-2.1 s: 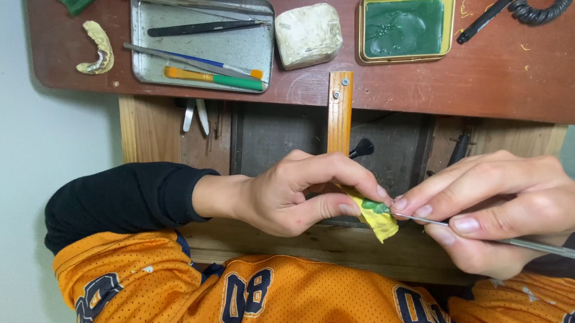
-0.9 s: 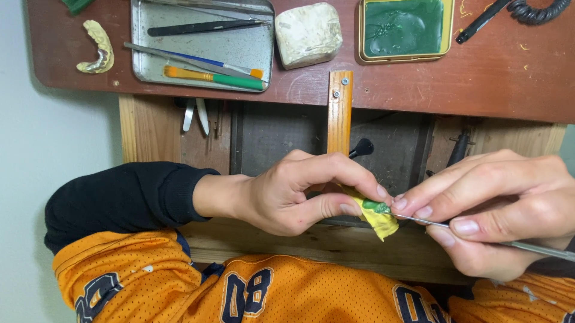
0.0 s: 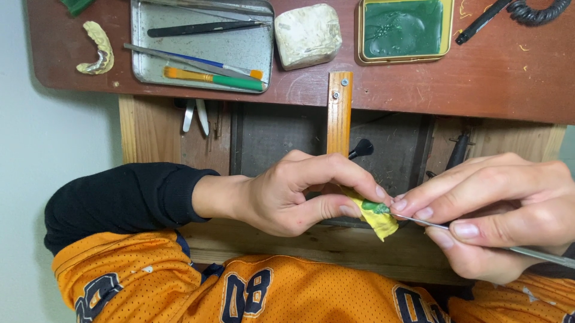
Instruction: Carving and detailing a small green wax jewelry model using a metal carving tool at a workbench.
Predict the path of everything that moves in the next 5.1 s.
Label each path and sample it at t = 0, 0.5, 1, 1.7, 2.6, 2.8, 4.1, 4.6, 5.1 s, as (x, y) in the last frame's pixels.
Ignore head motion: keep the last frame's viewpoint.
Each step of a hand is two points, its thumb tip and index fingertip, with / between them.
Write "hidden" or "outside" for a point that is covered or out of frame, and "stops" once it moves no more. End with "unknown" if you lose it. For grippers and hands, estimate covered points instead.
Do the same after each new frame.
yellow dental cast with green wax: (376, 215) (377, 216) (377, 216) (377, 217) (371, 156) (367, 149) (367, 161) (370, 159) (363, 162)
metal carving tool: (499, 245) (498, 244) (498, 245) (498, 245) (559, 74) outside (375, 180) (555, 266) (546, 241)
black dusting brush: (358, 151) (358, 151) (358, 151) (358, 151) hidden hidden hidden (430, 229) (419, 191)
left hand: (355, 211)/(378, 191) (355, 211)/(379, 192) (356, 211)/(377, 193) (354, 213)/(376, 192) (360, 165)/(375, 140) (355, 159)/(373, 127) (356, 167)/(375, 144) (357, 163)/(379, 141) (359, 168)/(381, 151)
right hand: (438, 224)/(454, 232) (437, 225)/(455, 233) (436, 225)/(454, 233) (442, 226)/(458, 235) (525, 11)/(571, 35) (547, 9)/(569, 13) (355, 168)/(360, 159) (440, 253)/(461, 227) (433, 228)/(446, 208)

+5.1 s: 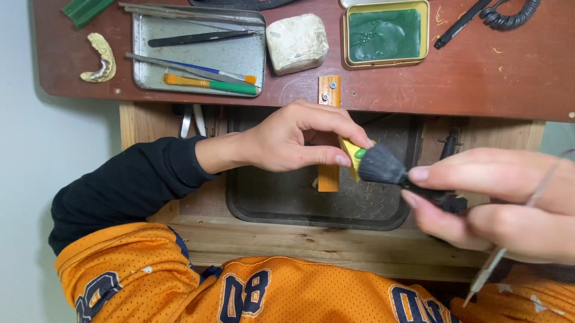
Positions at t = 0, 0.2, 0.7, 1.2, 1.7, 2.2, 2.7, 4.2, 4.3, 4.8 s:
yellow dental cast with green wax: (353, 156) (357, 159) (356, 154) (351, 158) (349, 161) (349, 149) (335, 168) (350, 191) stops
metal carving tool: (519, 218) (492, 218) (481, 241) (484, 209) (460, 208) (448, 209) (432, 204) (475, 193) stops
black dusting brush: (404, 179) (419, 180) (395, 196) (415, 152) (402, 151) (389, 163) hidden (343, 139) stops
left hand: (350, 162)/(369, 145) (348, 160)/(369, 148) (346, 151)/(369, 142) (348, 161)/(365, 147) (349, 169)/(364, 150) (344, 152)/(365, 128) (333, 146)/(362, 101) (351, 216)/(360, 169) stops
right hand: (420, 215)/(429, 194) (413, 211)/(465, 218) (406, 213)/(469, 226) (402, 192)/(446, 203) (394, 192)/(436, 201) (395, 185)/(423, 188) (371, 195)/(420, 197) (381, 205)/(454, 202) stops

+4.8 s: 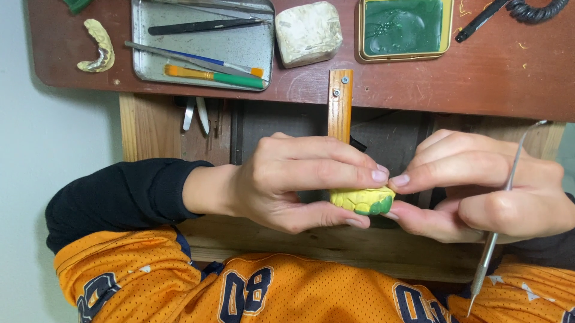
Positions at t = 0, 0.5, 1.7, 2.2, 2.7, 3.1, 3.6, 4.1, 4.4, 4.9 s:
yellow dental cast with green wax: (363, 199) (364, 202) (379, 155) (372, 163) (375, 177) (374, 186) (373, 188) (373, 189) (373, 183) (358, 129)
metal carving tool: (500, 212) (503, 215) (467, 207) (530, 226) (497, 222) (492, 240) (488, 247) (484, 249) (487, 242) (465, 158)
left hand: (363, 226)/(377, 181) (364, 230)/(377, 183) (362, 196)/(367, 131) (365, 208)/(374, 132) (365, 221)/(377, 147) (366, 230)/(377, 156) (369, 229)/(380, 158) (366, 228)/(380, 161) (366, 218)/(381, 149) (359, 166)/(369, 99)
right hand: (394, 215)/(475, 218) (394, 211)/(475, 219) (374, 205)/(443, 209) (508, 207)/(501, 186) (418, 217)/(436, 210) (414, 219)/(424, 208) (438, 236)/(413, 205) (435, 239)/(411, 210) (442, 235)/(413, 201) (395, 156)/(411, 149)

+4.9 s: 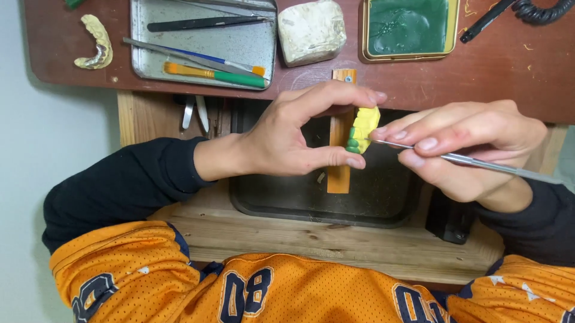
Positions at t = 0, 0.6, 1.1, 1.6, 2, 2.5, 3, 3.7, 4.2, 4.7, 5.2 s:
yellow dental cast with green wax: (362, 130) (361, 134) (360, 140) stops
metal carving tool: (472, 161) (468, 177) (464, 183) stops
left hand: (363, 168)/(374, 100) (361, 168)/(377, 110) (359, 172)/(377, 118) stops
right hand: (400, 158)/(416, 152) (381, 159)/(405, 161) (377, 165)/(398, 169) (374, 167)/(395, 171) (376, 165)/(398, 169) (376, 166)/(397, 172) (379, 166)/(398, 170) stops

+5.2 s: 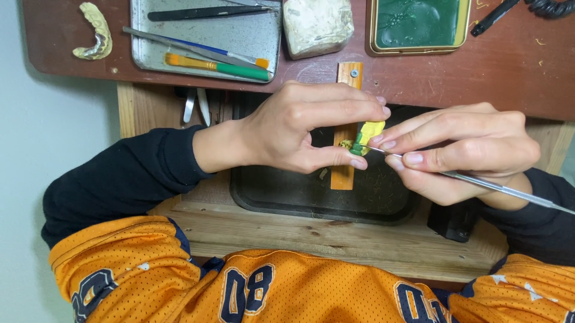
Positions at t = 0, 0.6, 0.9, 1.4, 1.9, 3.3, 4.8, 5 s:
yellow dental cast with green wax: (367, 137) (368, 137) (369, 135) (362, 154) (355, 156) (374, 199) (375, 205) (375, 205)
metal carving tool: (476, 181) (478, 180) (481, 173) (483, 176) (478, 164) (502, 232) (505, 237) (508, 237)
left hand: (365, 169)/(384, 115) (365, 170)/(384, 114) (367, 170)/(386, 112) (352, 182)/(378, 128) (349, 171)/(346, 157) (376, 225)/(392, 178) (376, 228)/(391, 185) (376, 231)/(392, 186)
right hand: (384, 159)/(407, 165) (387, 159)/(410, 165) (390, 158)/(415, 160) (396, 178)/(422, 168) (397, 171)/(422, 162) (417, 220)/(452, 222) (411, 218)/(449, 226) (417, 219)/(451, 227)

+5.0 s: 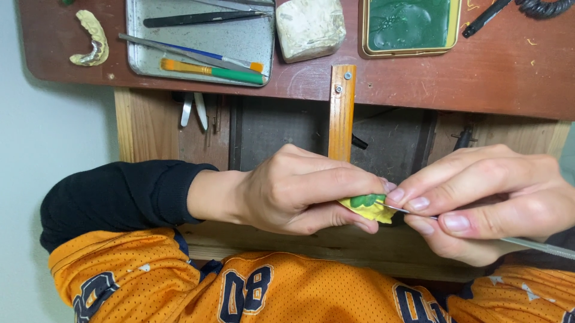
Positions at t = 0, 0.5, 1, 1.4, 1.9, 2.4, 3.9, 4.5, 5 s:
right hand: (411, 220)/(443, 227) (411, 220)/(441, 228) (410, 222)/(439, 229) (410, 223)/(439, 229) (408, 222)/(439, 228) (400, 221)/(437, 227) stops

